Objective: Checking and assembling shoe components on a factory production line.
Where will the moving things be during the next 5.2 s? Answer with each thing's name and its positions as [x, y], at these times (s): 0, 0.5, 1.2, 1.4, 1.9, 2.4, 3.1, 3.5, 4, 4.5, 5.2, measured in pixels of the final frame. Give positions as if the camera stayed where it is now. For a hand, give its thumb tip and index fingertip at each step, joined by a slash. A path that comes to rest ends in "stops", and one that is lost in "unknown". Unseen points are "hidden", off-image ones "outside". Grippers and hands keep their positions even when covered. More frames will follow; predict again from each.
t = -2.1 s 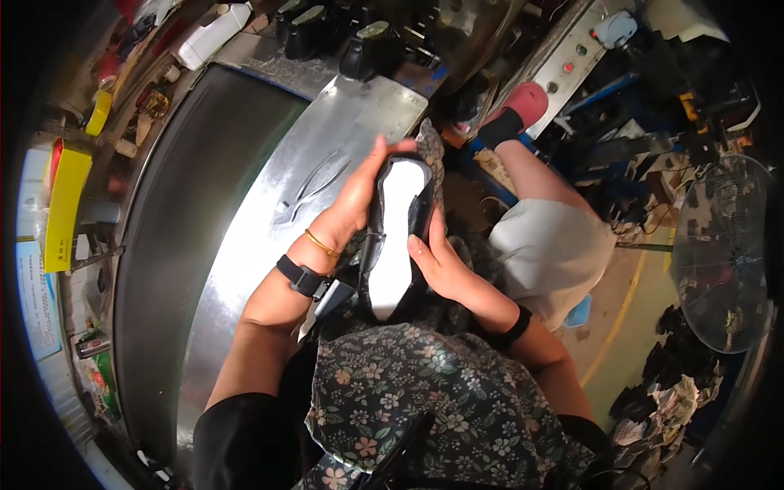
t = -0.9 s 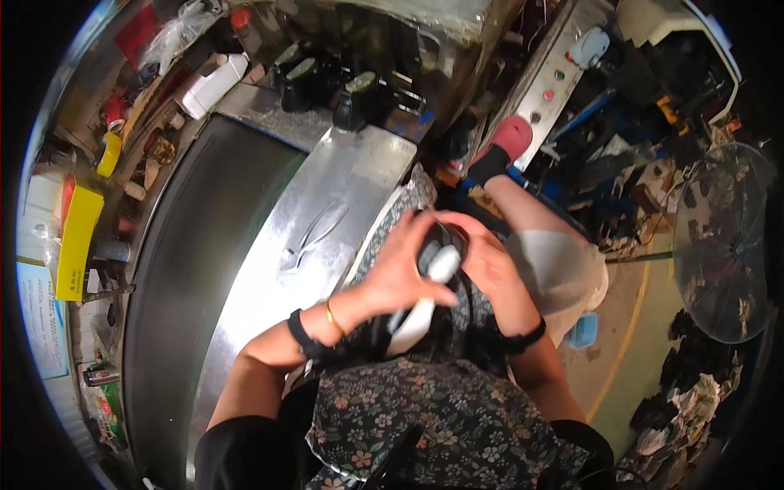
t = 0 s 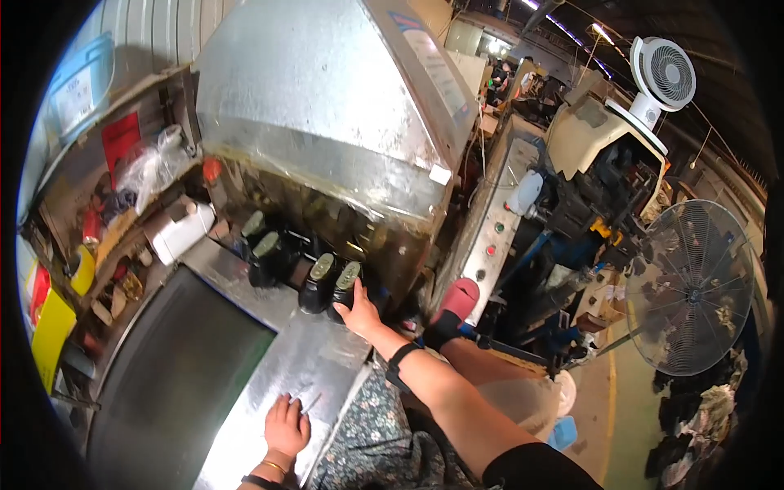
left hand: [305, 419]/[298, 404] [299, 420]/[290, 404] [337, 418]/[329, 403] [400, 441]/[399, 425] [396, 440]/[394, 425] unknown
right hand: [336, 306]/[362, 276] [476, 384]/[478, 378] [492, 373]/[490, 368] [495, 374]/[494, 369] [496, 372]/[492, 367] [498, 371]/[495, 366] [503, 370]/[498, 364] [506, 366]/[501, 362] [507, 366]/[501, 363] [472, 397]/[484, 370] [443, 416]/[446, 410]

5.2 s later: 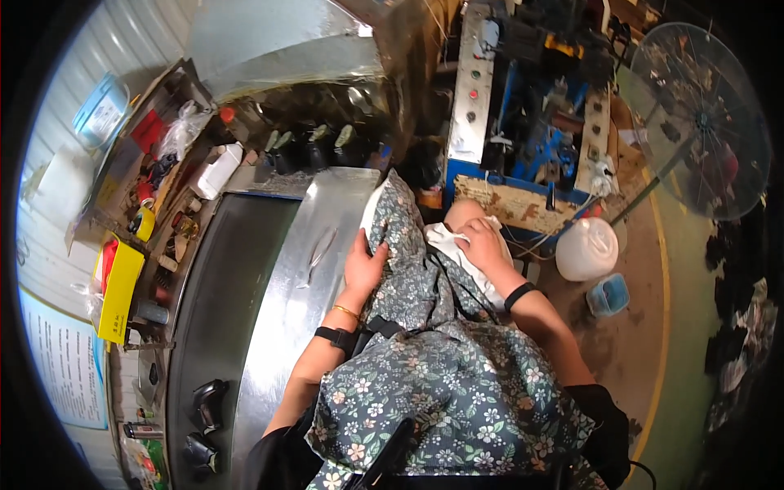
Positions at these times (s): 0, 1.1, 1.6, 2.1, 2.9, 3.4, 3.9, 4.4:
left hand: [385, 246]/[361, 231] [384, 260]/[366, 245] [386, 253]/[368, 241] [380, 254]/[371, 245] [281, 249]/[276, 236] [319, 274]/[321, 262] [337, 275]/[333, 262] [359, 277]/[356, 272]
right hand: [458, 241]/[460, 235] [479, 174]/[487, 172] [464, 164]/[472, 168] [438, 271]/[441, 261] [430, 264]/[425, 259] [437, 263]/[426, 258] unknown

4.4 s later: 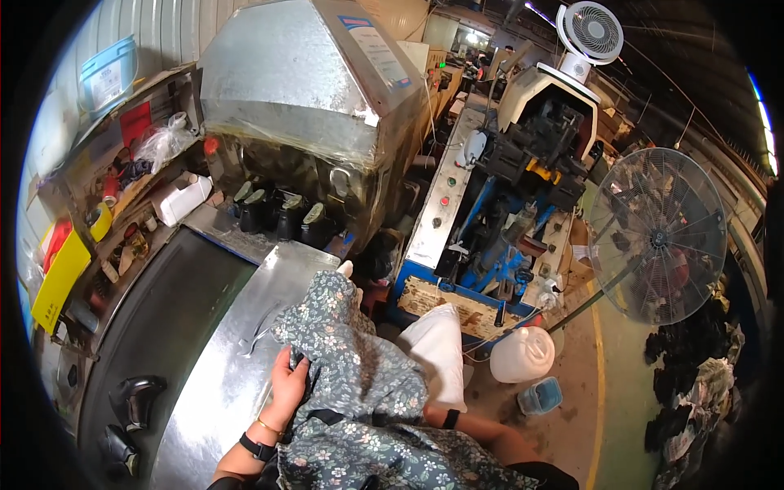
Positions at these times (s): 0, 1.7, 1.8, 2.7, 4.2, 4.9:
black ankle boot on a last: [137, 399] [137, 399] [137, 399] [137, 399] [137, 399] [151, 348]
left hand: [305, 360]/[303, 354] [357, 377]/[353, 380] [351, 383]/[347, 385] [329, 408]/[335, 403] [230, 350]/[222, 337] [161, 359]/[135, 352]

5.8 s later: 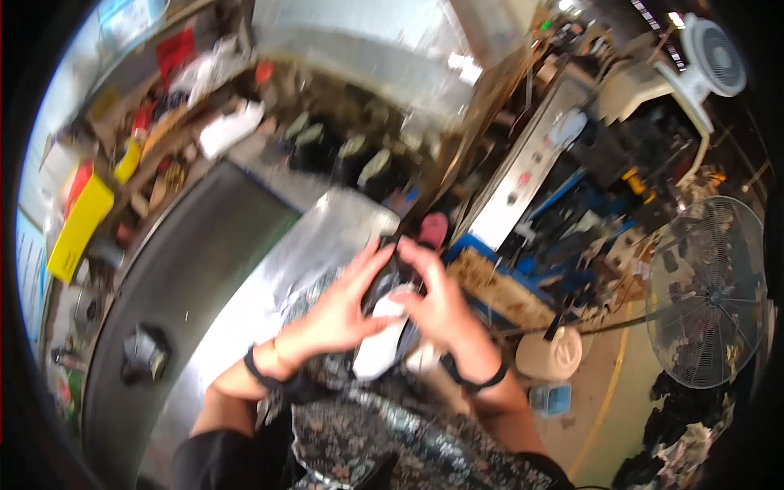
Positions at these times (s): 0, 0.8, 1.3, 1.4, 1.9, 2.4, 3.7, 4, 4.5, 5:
black ankle boot on a last: [387, 312] [383, 308] [389, 325] [390, 334] [387, 334] [368, 323] [369, 321] [362, 328] [364, 314] [362, 320]
left hand: [391, 323]/[385, 249] [386, 293]/[388, 238] [382, 281]/[372, 241] [382, 294]/[372, 256] [381, 310]/[370, 268] [359, 298]/[344, 286] [339, 341]/[343, 328] [347, 266]/[377, 258] [375, 284]/[381, 255] [386, 311]/[382, 262]
right hand: [388, 299]/[401, 253] [408, 273]/[411, 252] [428, 294]/[407, 291] [418, 300]/[395, 305] [397, 333]/[397, 302] [375, 325]/[407, 292] [375, 334]/[406, 297] [405, 318]/[406, 288] [381, 277]/[369, 261] [391, 291]/[381, 267]

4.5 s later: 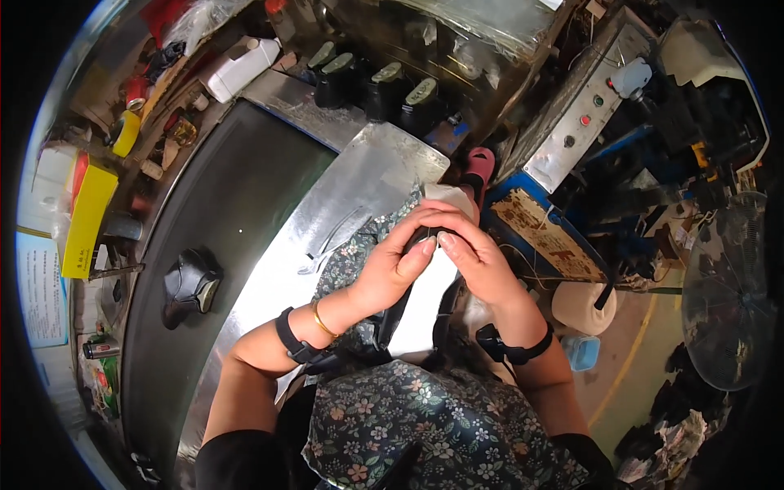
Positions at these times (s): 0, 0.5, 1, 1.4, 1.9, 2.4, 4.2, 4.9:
black ankle boot on a last: [423, 294] [418, 298] [487, 334] [520, 184] [437, 102] [446, 108] stops
black ankle boot on a last: [191, 287] [191, 287] [191, 287] [191, 287] [191, 287] [199, 263] [470, 275] [451, 284]
black ankle boot on a last: [385, 92] [385, 92] [385, 92] [385, 92] [383, 70] [393, 73] stops
black ankle boot on a last: [336, 81] [336, 81] [336, 81] [336, 81] [359, 61] stops
left hand: [434, 248]/[439, 209] [444, 279]/[439, 216] [430, 226]/[432, 170] [357, 111]/[307, 81] [385, 98]/[342, 76] [216, 244]/[183, 247] [370, 318]/[398, 289] [357, 278]/[361, 250]
right hand: [440, 239]/[425, 218] [450, 255]/[439, 225] [560, 323]/[535, 314] [585, 208]/[562, 187] [427, 131]/[455, 92] [507, 257]/[503, 252] [548, 298]/[548, 214] [462, 314]/[471, 261]

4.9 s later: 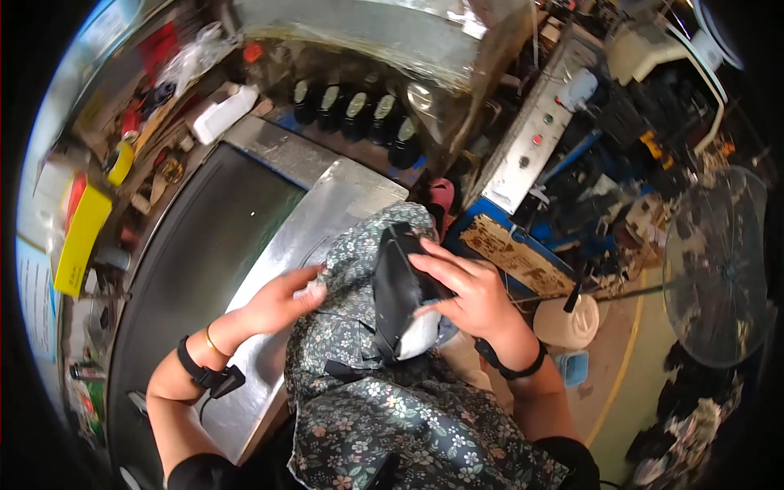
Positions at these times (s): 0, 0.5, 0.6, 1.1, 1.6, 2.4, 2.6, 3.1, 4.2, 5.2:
black ankle boot on a last: [407, 292] [411, 299] [400, 296] [407, 315] [401, 314] [372, 310] [380, 313] [386, 322] [486, 347] [305, 157]
black ankle boot on a last: [138, 405] [138, 405] [138, 405] [138, 405] [138, 405] [138, 405] [138, 405] [138, 405] [138, 405] [151, 390]
left hand: [321, 290]/[327, 269] [393, 241]/[397, 225] [403, 282]/[391, 235] [396, 283]/[381, 243] [389, 284]/[372, 245] [349, 309]/[339, 281] [342, 275]/[356, 259] [400, 262]/[409, 247] [423, 399]/[464, 363] [174, 387]/[170, 399]
right hand: [414, 312]/[415, 261] [401, 294]/[407, 241] [407, 298]/[414, 259] [431, 286]/[411, 297] [421, 298]/[410, 294] [382, 324]/[401, 282] [391, 329]/[412, 287] [406, 254]/[387, 251] [517, 342]/[489, 320] [425, 225]/[420, 222]

